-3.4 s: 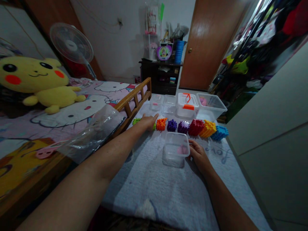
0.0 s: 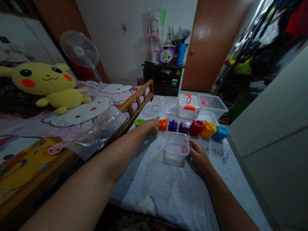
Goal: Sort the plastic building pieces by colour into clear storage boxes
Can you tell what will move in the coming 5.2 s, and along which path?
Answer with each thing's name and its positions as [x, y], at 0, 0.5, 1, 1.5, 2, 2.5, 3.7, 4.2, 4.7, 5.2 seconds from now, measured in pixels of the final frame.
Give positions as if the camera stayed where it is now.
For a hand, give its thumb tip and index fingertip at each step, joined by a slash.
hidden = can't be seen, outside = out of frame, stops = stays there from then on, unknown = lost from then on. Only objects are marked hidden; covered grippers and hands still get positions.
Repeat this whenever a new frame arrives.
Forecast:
stack of bright lime building pieces: [157, 129] [152, 131] [157, 130] [157, 133] [157, 133] [156, 134] [172, 136] [180, 141] [179, 144] [179, 145]
left hand: [156, 136]/[159, 118] [155, 134]/[160, 121] [155, 136]/[160, 121] [155, 138]/[159, 120] [156, 141]/[158, 120] [154, 140]/[156, 127] [168, 145]/[177, 123] [174, 149]/[185, 134] [171, 150]/[182, 140] [178, 152]/[182, 143]
right hand: [186, 148]/[184, 143] [186, 148]/[184, 143] [186, 148]/[184, 143] [185, 148]/[184, 143] [185, 147]/[184, 143] [185, 148]/[184, 143] [185, 148]/[183, 144] [184, 159]/[182, 138] [183, 159]/[181, 138] [182, 160]/[182, 137]

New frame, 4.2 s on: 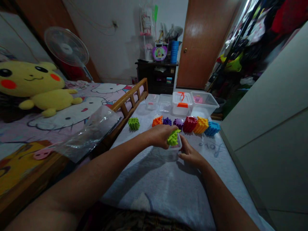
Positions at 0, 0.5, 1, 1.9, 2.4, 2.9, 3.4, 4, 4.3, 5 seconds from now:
stack of bright lime building pieces: [173, 138] [173, 140] [173, 142] [171, 143] [171, 143] [171, 143] stops
left hand: [167, 146]/[178, 131] [165, 146]/[175, 137] [172, 148]/[175, 139] [161, 148]/[173, 140] [169, 144]/[176, 143] [173, 138]/[171, 140] [171, 142]/[174, 142] [173, 141]/[174, 140] [171, 135]/[175, 136] [165, 157]/[160, 132]

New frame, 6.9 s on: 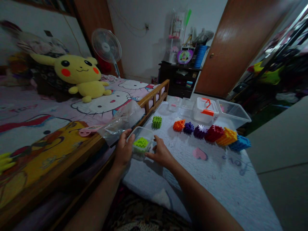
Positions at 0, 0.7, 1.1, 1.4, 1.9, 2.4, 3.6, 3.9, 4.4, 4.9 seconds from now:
clear box with pink latches: [174, 106] [174, 106] [174, 106] [174, 106] [174, 106] [175, 107] [186, 158] stops
clear lid with pink handle: [175, 100] [175, 100] [175, 100] [175, 100] [175, 100] [175, 100] [187, 151] stops
left hand: [134, 134]/[133, 130] [178, 140]/[182, 133] [176, 114]/[175, 108] [173, 100]/[171, 101] [173, 101]/[172, 104] [171, 101]/[172, 103] [180, 143]/[176, 144] [176, 142]/[175, 146] [175, 142]/[176, 145] [175, 142]/[176, 143]
right hand: [145, 156]/[152, 135] [184, 140]/[183, 132] [185, 114]/[182, 111] [184, 111]/[180, 106] [180, 111]/[176, 104] [178, 110]/[175, 105] [203, 149]/[197, 149] stops

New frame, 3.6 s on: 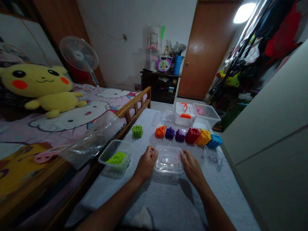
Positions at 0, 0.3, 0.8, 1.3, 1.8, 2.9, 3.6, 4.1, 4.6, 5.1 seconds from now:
clear lid with pink handle: [168, 158] [168, 160] [168, 160] [168, 160] [168, 160] [166, 160] [186, 152] [200, 162] [204, 162] [204, 162]
left hand: [159, 152]/[156, 154] [155, 152]/[156, 155] [154, 152]/[156, 154] [154, 151]/[156, 152] [154, 152]/[156, 152] [153, 153]/[157, 151] [157, 156]/[160, 150] [170, 182]/[165, 151] [171, 185]/[166, 152] [170, 173]/[166, 150]
right hand: [181, 154]/[177, 154] [182, 155]/[176, 154] [183, 154]/[176, 154] [183, 155]/[176, 154] [182, 155]/[176, 154] [174, 164]/[172, 164] [197, 153]/[194, 152] [207, 160]/[205, 161] [185, 160]/[185, 154] [184, 155]/[183, 154]

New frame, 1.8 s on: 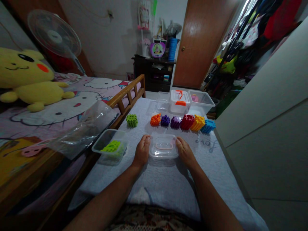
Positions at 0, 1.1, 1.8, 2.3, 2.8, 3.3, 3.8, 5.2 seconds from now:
clear lid with pink handle: [163, 145] [161, 145] [181, 136] [194, 145] [198, 145] stops
left hand: [149, 139]/[151, 139] [148, 140]/[152, 138] [152, 142]/[155, 137] [165, 164]/[160, 137] [166, 166]/[161, 138] [166, 157]/[161, 136] [156, 154]/[153, 135] [129, 125]/[134, 118]
right hand: [177, 140]/[171, 140] [169, 148]/[167, 148] [191, 137]/[188, 136] [201, 144]/[199, 144] [180, 144]/[180, 139] [179, 140]/[178, 139] [179, 145]/[179, 142] [177, 149]/[178, 152]

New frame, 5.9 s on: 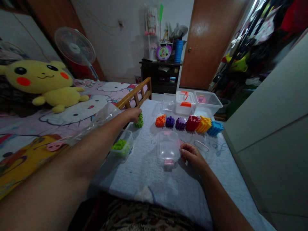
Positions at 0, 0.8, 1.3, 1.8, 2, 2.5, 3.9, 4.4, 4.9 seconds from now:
bunch of green waffle building pieces: [140, 117] [171, 151] [171, 152] [170, 154] stops
bunch of green waffle building pieces: [139, 124] [139, 124] [139, 124] [139, 124] [139, 124] [139, 124] [141, 124] [168, 134] [172, 147]
left hand: [136, 122]/[140, 117] [166, 156]/[171, 151] [165, 156]/[172, 152] [167, 151]/[168, 152] [170, 152]/[169, 153] [164, 132]/[167, 133] [138, 130]/[139, 126] [162, 140]/[167, 131] [166, 146]/[170, 137]

